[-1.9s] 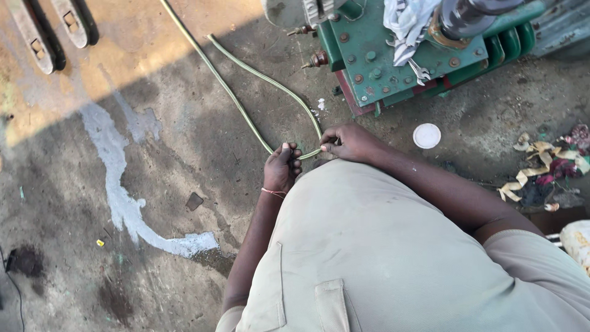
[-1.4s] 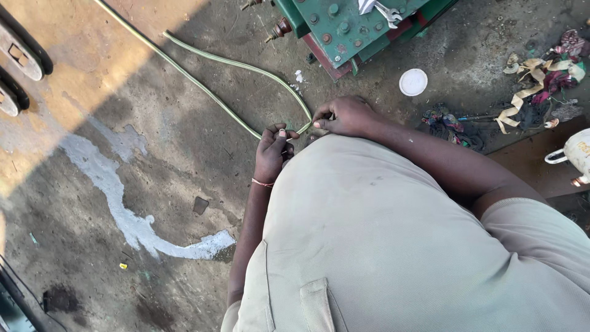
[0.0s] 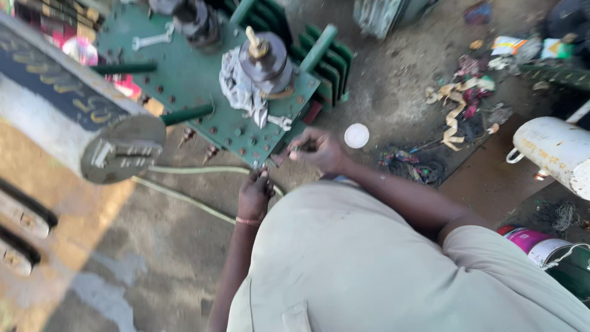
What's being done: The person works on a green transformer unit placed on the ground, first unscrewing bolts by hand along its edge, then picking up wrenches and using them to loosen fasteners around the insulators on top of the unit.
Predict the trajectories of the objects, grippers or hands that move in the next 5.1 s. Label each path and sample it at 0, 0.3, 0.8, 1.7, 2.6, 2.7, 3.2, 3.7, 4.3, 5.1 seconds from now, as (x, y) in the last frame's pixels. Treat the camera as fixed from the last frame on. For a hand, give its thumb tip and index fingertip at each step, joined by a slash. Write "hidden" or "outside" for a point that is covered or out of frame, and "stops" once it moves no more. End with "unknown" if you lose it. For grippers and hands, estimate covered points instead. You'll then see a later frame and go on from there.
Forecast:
small steel hex nut: (294, 149) (321, 124) (340, 143) hidden hidden hidden hidden hidden hidden hidden
short steel bolt: hidden (272, 162) (273, 152) (276, 136) hidden hidden hidden hidden hidden hidden
left hand: (265, 171)/(269, 169) (274, 166)/(279, 163) (257, 181)/(261, 180) (281, 138)/(278, 133) (277, 139)/(273, 133) (278, 138)/(273, 133) (277, 138)/(272, 132) (277, 139)/(272, 133) stops
right hand: (294, 156)/(298, 147) (320, 135)/(329, 122) (335, 150)/(347, 142) (287, 132)/(286, 130) (280, 130)/(278, 127) (281, 130)/(279, 128) (280, 126)/(278, 128) (280, 130)/(278, 131) stops

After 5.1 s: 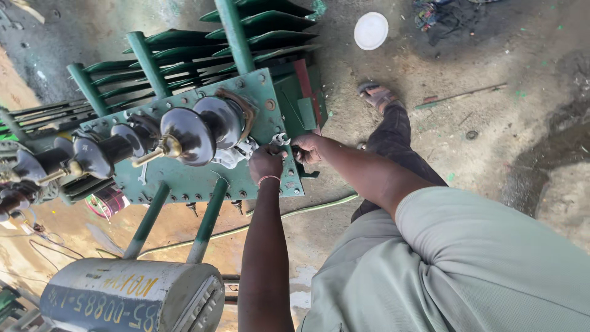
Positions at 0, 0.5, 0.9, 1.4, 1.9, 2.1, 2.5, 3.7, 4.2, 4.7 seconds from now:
right hand: (275, 144)/(280, 146) (277, 145)/(282, 147) (277, 143)/(282, 147) (284, 140)/(290, 147) (282, 144)/(292, 149) (279, 144)/(292, 147) (277, 145)/(282, 149) (267, 142)/(269, 148) (263, 146)/(266, 150) (264, 146)/(269, 152)

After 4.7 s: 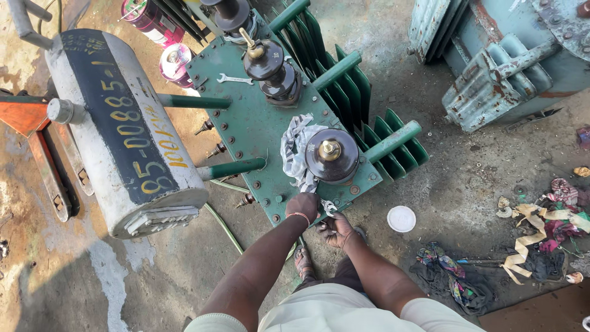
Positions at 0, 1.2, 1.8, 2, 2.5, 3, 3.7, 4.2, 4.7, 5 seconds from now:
left hand: (317, 213)/(316, 206) (317, 213)/(315, 205) (317, 214)/(315, 206) (317, 214)/(315, 206) (316, 212)/(315, 206) (316, 212)/(314, 205) (316, 213)/(315, 206) (318, 214)/(313, 205) (327, 236)/(330, 229) (331, 240)/(336, 212)
right hand: (321, 207)/(317, 213) (319, 207)/(315, 212) (320, 209)/(313, 214) (319, 208)/(313, 215) (320, 210)/(315, 217) (319, 210)/(316, 211) (315, 206)/(313, 207) (321, 208)/(318, 217) (337, 229)/(332, 236) (338, 227)/(331, 233)

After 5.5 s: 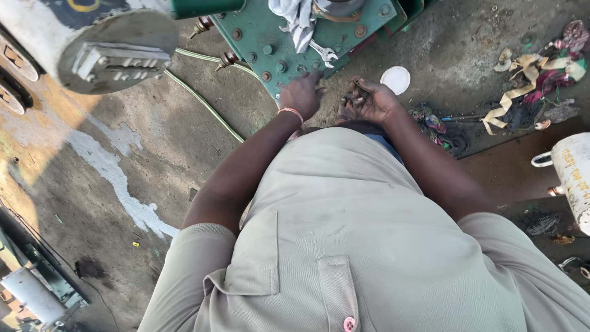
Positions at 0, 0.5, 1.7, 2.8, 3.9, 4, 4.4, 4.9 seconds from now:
left hand: (325, 88)/(323, 74) (315, 75)/(319, 66) (315, 82)/(312, 77) (338, 51)/(361, 30) (332, 60)/(339, 48) (330, 59)/(338, 49) (329, 56)/(336, 50) (345, 53)/(357, 23)
right hand: (356, 74)/(350, 73) (351, 35)/(344, 40) (353, 25)/(354, 27) (359, 26)/(355, 27) (353, 27)/(338, 34) (353, 27)/(336, 35) (352, 22)/(331, 28) (354, 22)/(343, 22)

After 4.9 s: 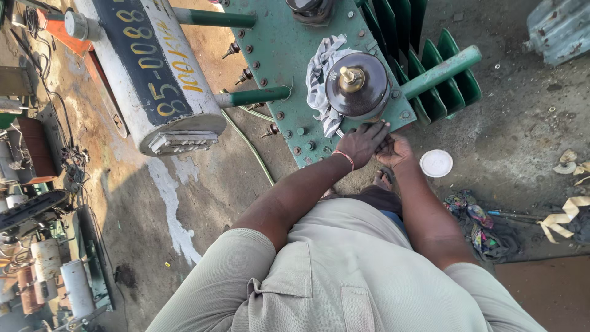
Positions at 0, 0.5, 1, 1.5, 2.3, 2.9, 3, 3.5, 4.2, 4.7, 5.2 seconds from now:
right hand: (385, 122)/(376, 120) (386, 121)/(375, 120) (381, 115)/(375, 117) (385, 113)/(376, 115) (388, 116)/(378, 120) (383, 118)/(379, 116) (383, 117)/(379, 117) (388, 121)/(382, 121) (401, 123)/(392, 126) (430, 119)/(408, 125) (431, 115)/(409, 121)

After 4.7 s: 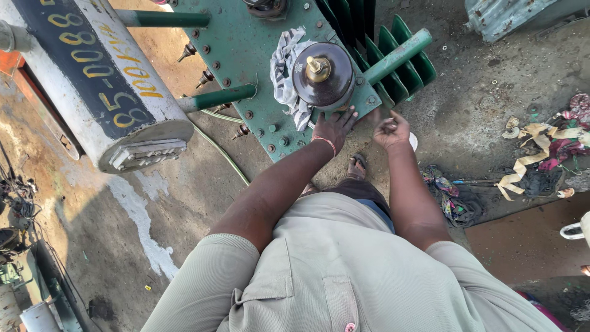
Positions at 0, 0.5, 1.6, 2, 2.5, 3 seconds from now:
left hand: (341, 132)/(357, 112) (342, 133)/(358, 112) (343, 135)/(359, 113) (334, 142)/(356, 114) (331, 157)/(361, 118) (305, 188)/(316, 170)
right hand: (391, 104)/(372, 112) (392, 100)/(372, 108) (359, 113)/(359, 118) (408, 118)/(405, 121) (424, 277)/(417, 279) (365, 239)/(362, 238)

